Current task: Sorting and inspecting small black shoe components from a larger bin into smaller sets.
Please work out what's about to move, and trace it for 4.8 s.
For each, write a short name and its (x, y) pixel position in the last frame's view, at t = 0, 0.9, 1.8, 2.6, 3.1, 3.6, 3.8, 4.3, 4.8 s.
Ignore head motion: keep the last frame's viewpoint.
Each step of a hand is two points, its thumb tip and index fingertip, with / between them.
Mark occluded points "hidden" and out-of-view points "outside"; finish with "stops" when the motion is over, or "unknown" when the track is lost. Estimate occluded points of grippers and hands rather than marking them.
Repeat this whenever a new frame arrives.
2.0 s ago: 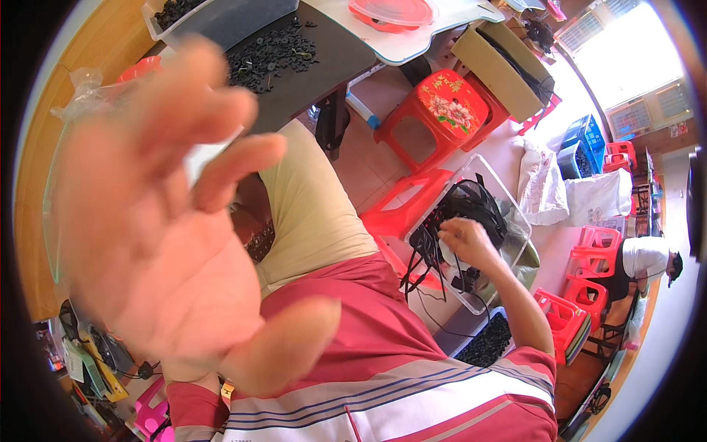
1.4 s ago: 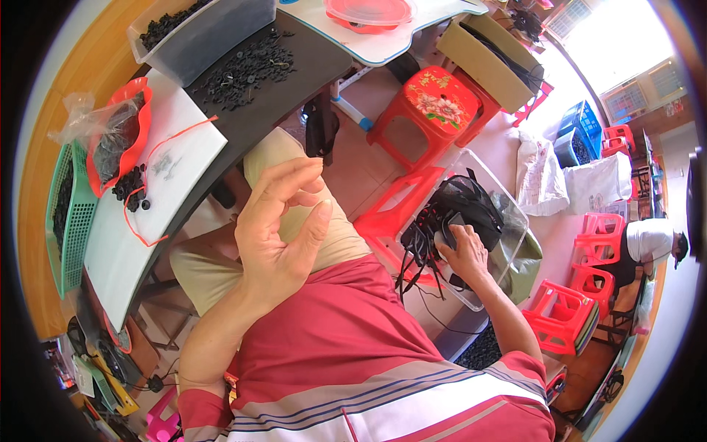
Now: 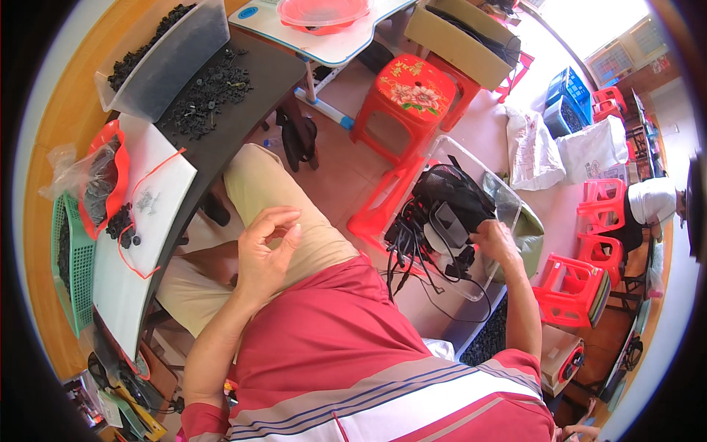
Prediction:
black wired device with strap loop: (464, 257) (476, 267) (375, 222) (440, 312) (452, 283) (440, 269) (440, 248) (366, 208) (320, 201)
left hand: (299, 228)/(300, 214) (294, 243)/(297, 233) (363, 257)/(364, 195) (381, 271)/(384, 256) (388, 271)/(389, 255) (388, 275)/(391, 255) (391, 275)/(394, 252) (361, 239)/(373, 209) (319, 236)/(318, 198)
right hand: (474, 237)/(481, 232) (493, 283)/(490, 267) (414, 269)/(411, 239) (454, 329)/(449, 319) (480, 306)/(469, 288) (480, 291)/(473, 265) (480, 276)/(473, 249) (399, 257)/(394, 232) (357, 245)/(354, 225)

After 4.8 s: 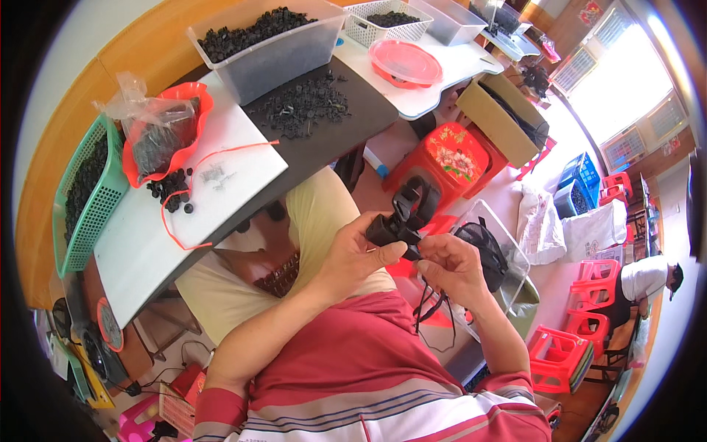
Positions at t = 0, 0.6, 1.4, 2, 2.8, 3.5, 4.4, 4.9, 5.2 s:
black wired device with strap loop: (402, 223) (447, 347) (421, 308) (402, 279) (394, 231) (406, 257) (406, 248) (410, 251) (402, 263)
left hand: (405, 248)/(402, 220) (410, 305)/(415, 289) (405, 295)/(414, 283) (400, 288)/(401, 265) (380, 262)/(398, 248) (388, 284)/(406, 279) (403, 277)/(397, 238) (400, 271)/(400, 239) (398, 279)/(407, 241)
right hand: (421, 266)/(420, 249) (466, 351)/(456, 349) (409, 300)/(402, 296) (411, 287)/(405, 283) (422, 311)/(412, 309) (414, 283)/(415, 261) (409, 274)/(412, 257) (409, 275)/(416, 257) (406, 274)/(419, 257)

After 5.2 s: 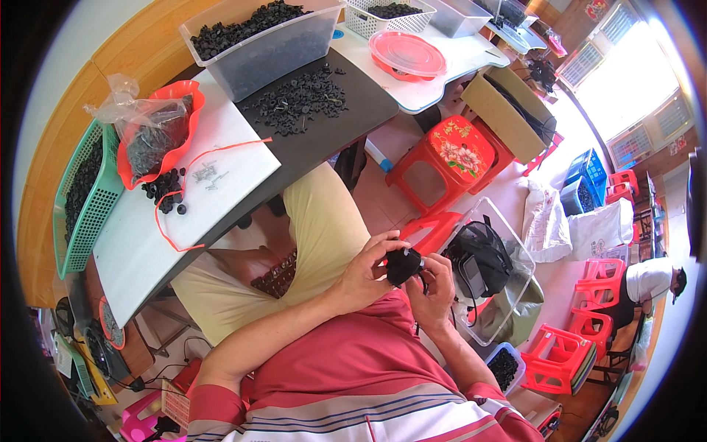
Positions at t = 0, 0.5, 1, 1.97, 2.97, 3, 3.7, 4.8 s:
black wired device with strap loop: (402, 265) (403, 263) (404, 260) (406, 270) (520, 289) (523, 287) (551, 250) (422, 288)
left hand: (398, 282)/(407, 244) (393, 278)/(405, 241) (388, 272)/(397, 236) (400, 286)/(394, 253) (284, 288)/(281, 273) (284, 288)/(281, 273) (287, 285)/(285, 272) (418, 308)/(421, 275)
right hand: (406, 277)/(420, 260) (410, 273)/(425, 252) (410, 273)/(420, 253) (419, 294)/(416, 276) (531, 313)/(513, 299) (535, 310)/(518, 295) (539, 285)/(536, 247) (405, 312)/(410, 285)

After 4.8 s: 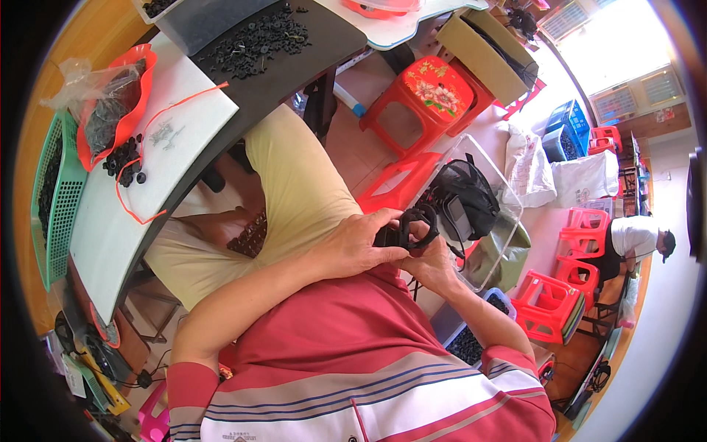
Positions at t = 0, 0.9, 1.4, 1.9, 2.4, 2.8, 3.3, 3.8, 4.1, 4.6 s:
black wired device with strap loop: (405, 231) (418, 252) (421, 268) hidden hidden hidden hidden (212, 348) (198, 345) (178, 342)
left hand: (403, 254)/(403, 216) (404, 267)/(416, 244) (405, 272)/(413, 241) (245, 276)/(238, 265) (236, 354)/(235, 351) (245, 361)/(242, 357) (257, 371)/(251, 366) (217, 353)/(211, 353) (193, 355)/(199, 347) (163, 354)/(179, 335)
right hand: (390, 259)/(393, 229) (410, 271)/(412, 257) (424, 280)/(424, 268) (417, 329)/(410, 325) (420, 324)/(413, 320) (433, 310)/(428, 305) (460, 293)/(457, 288) (455, 269)/(452, 264) (437, 256)/(440, 256) (372, 225)/(365, 223)

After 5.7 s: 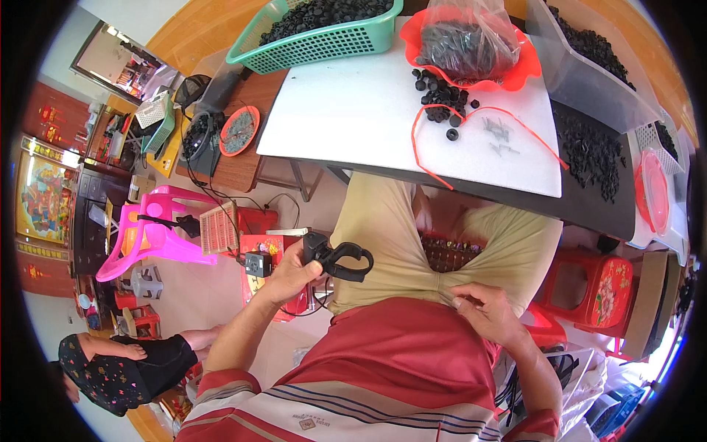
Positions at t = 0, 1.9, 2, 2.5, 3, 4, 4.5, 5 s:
black wired device with strap loop: (331, 257) (325, 261) (338, 259) (361, 268) (362, 263) (373, 262) (372, 264) (373, 272)
left hand: (319, 266)/(329, 251) (315, 235)/(341, 238) (317, 234)/(341, 234) (348, 248)/(355, 239) (345, 250)/(346, 235) (375, 285)/(376, 269) (367, 279)/(362, 268) (371, 268)/(370, 249)
right hand: (458, 303)/(453, 293) (457, 303)/(453, 293) (457, 300)/(452, 291) (403, 303)/(401, 275) (379, 286)/(381, 268) (377, 290)/(382, 277) (377, 292)/(381, 278) (380, 301)/(378, 282)

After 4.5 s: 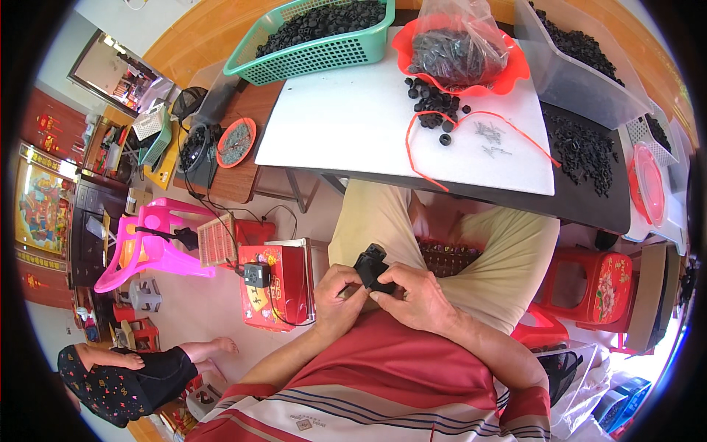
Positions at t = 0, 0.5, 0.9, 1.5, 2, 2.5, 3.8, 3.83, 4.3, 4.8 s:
black wired device with strap loop: (373, 270) (374, 277) (302, 278) hidden hidden hidden (482, 375) (482, 375) (499, 371) (511, 362)
left hand: (368, 285)/(363, 275) (372, 275)/(371, 255) (302, 274)/(305, 264) (331, 299)/(333, 294) (338, 305)/(339, 301) (338, 301)/(338, 296) (430, 300)/(430, 296) (440, 308)/(443, 302) (495, 382)/(506, 364) (502, 377)/(505, 371)
right hand: (379, 297)/(383, 283) (381, 306)/(379, 287) (488, 306)/(490, 290) (486, 428)/(480, 428) (428, 425)/(432, 417) (437, 406)/(441, 397) (484, 370)/(492, 362) (483, 370)/(494, 362) (485, 363)/(498, 360) (483, 380)/(498, 366)

